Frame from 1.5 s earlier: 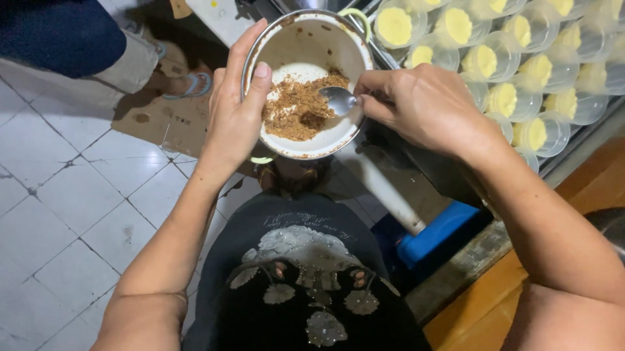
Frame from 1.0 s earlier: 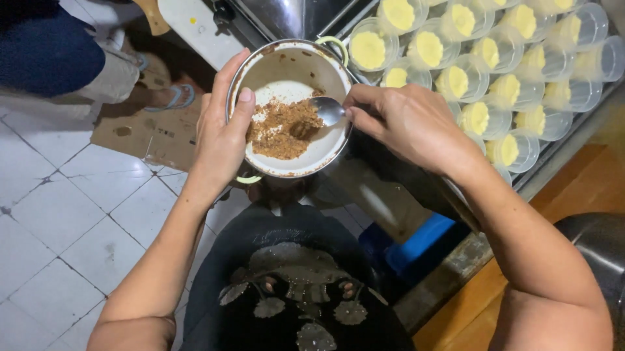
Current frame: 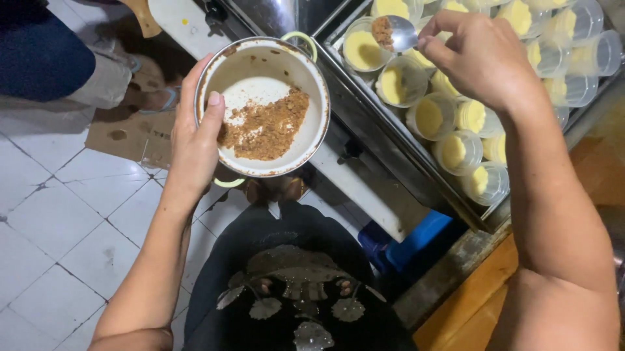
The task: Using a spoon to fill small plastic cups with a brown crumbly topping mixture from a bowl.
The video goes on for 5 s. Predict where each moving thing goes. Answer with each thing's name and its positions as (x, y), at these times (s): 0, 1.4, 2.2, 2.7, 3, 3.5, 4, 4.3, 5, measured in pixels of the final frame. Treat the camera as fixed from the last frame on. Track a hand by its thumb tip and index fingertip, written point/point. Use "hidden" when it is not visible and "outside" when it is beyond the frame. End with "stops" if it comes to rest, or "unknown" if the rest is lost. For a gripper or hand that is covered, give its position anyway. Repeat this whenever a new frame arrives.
white enamel pot with green handles: (262, 107) (259, 121) (260, 94) (245, 84) (237, 82) (243, 87) (272, 91) (279, 94) (309, 53)
metal spoon: (412, 38) (279, 124) (310, 106) (437, 3) (428, 3) (428, 1) (307, 92) (297, 118) (395, 28)
left hand: (217, 93)/(210, 59) (216, 105)/(216, 62) (212, 75)/(215, 32) (197, 62)/(192, 25) (188, 59)/(185, 23) (193, 63)/(190, 32) (224, 71)/(224, 27) (238, 76)/(235, 31) (262, 23)/outside
right hand: (420, 42)/(422, 51) (295, 116)/(303, 124) (323, 104)/(328, 106) (446, 6)/(449, 19) (450, 1)/(449, 11) (448, 2)/(446, 10) (329, 85)/(343, 86) (314, 96)/(319, 113) (405, 32)/(412, 39)

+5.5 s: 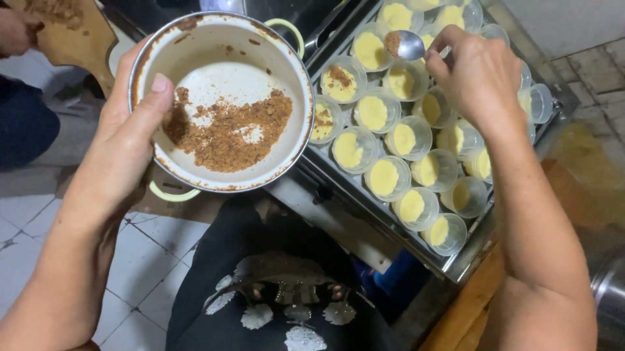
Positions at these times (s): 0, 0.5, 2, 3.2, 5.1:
white enamel pot with green handles: (222, 102) (211, 55) (333, 21) outside outside
metal spoon: (422, 50) (406, 59) (323, 65) outside outside
left hand: (166, 79)/(169, 37) (150, 14)/outside outside outside outside
right hand: (429, 53)/(438, 54) (420, 51)/(437, 62) (365, 53)/(376, 70) outside/(463, 6) outside

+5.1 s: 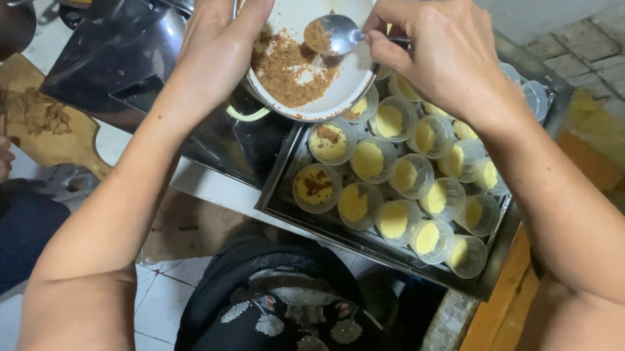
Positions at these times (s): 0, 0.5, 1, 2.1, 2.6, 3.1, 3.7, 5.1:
white enamel pot with green handles: (307, 47) (322, 23) (324, 10) outside outside (332, 64) (360, 109) (148, 141)
metal spoon: (358, 37) (390, 0) outside (404, 13) (439, 6) (360, 71) (404, 120) (186, 143)
left hand: outside outside outside outside outside (308, 7)/outside (333, 58)/(331, 33) (92, 156)/(92, 140)
right hand: (367, 39)/(373, 41) (396, 4)/(420, 25) outside (420, 15)/(426, 19) (447, 18)/(445, 20) (411, 49)/(405, 47) (423, 121)/(426, 117) (236, 110)/(197, 106)

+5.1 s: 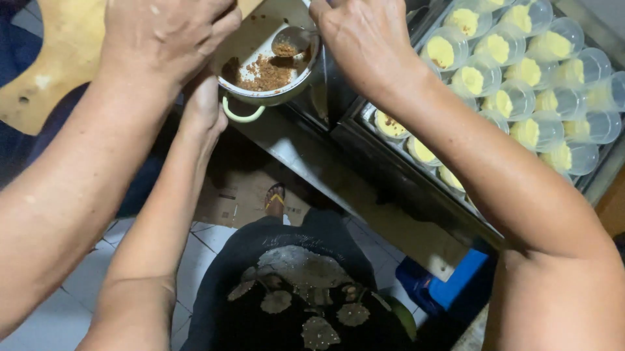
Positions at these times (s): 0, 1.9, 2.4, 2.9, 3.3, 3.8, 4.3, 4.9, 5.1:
white enamel pot with green handles: (264, 47) (259, 61) (262, 59) (281, 76) (310, 84) (353, 96) (419, 117) (441, 89) (445, 63)
metal spoon: (305, 39) (297, 54) (289, 75) (305, 71) (328, 103) (368, 115) (466, 103) (443, 94) (435, 79)
left hand: (221, 46)/(226, 32) (217, 68)/(222, 52) (211, 41)/(241, 48) (245, 63)/(244, 35) (271, 58)/(273, 28) (316, 66)/(322, 38) (389, 89)/(386, 46) (423, 50)/(423, 15) (429, 18)/outside
right hand: (354, 18)/(329, 2) (335, 45)/(329, 43) (316, 65)/(312, 59) (321, 69)/(336, 73) (361, 85)/(364, 100) (423, 79)/(420, 93) (545, 97)/(506, 74) (490, 85)/(490, 94) (468, 69)/(470, 78)

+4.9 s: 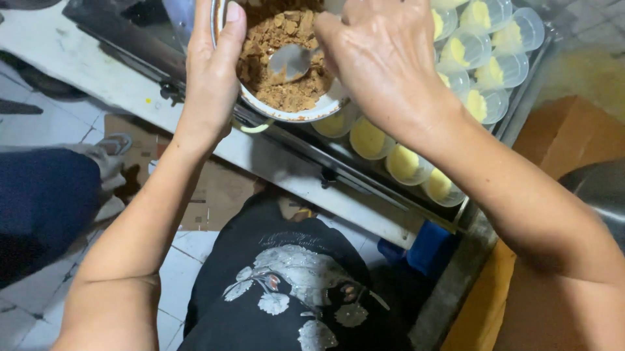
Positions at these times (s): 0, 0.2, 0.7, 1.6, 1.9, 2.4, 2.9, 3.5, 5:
white enamel pot with green handles: (286, 51) (286, 21) outside outside outside outside outside outside outside
metal spoon: (304, 57) (298, 42) outside outside outside outside outside outside (313, 2)
left hand: (238, 9)/outside outside outside outside outside outside outside outside outside
right hand: (352, 39)/(350, 49) (330, 25)/(333, 35) outside outside outside outside outside outside outside

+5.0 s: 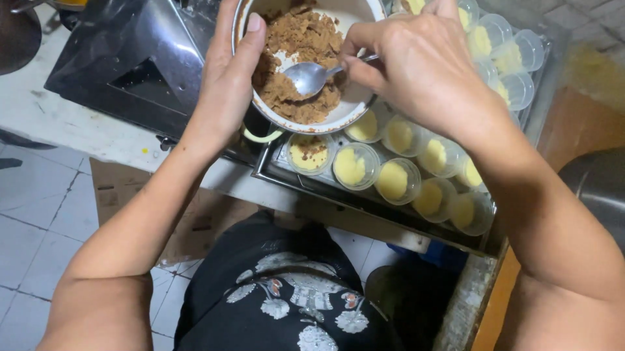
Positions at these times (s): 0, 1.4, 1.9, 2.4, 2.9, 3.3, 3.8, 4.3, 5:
white enamel pot with green handles: (311, 59) (306, 42) (257, 13) (239, 1) (266, 17) (305, 53) (310, 60) (305, 51) (251, 17)
metal spoon: (325, 73) (366, 39) (433, 19) (412, 33) (445, 24) (323, 66) (349, 57) (369, 50) (420, 67)
left hand: (257, 23)/outside (255, 6)/outside outside outside outside (252, 13)/outside (258, 24)/outside (258, 13)/outside outside
right hand: (343, 67)/(356, 68) (391, 34)/(398, 41) (461, 20)/(463, 21) (456, 26)/(448, 39) (465, 24)/(464, 31) (362, 35)/(364, 54) (371, 52)/(381, 58) (399, 44)/(403, 47) (442, 65)/(444, 74)

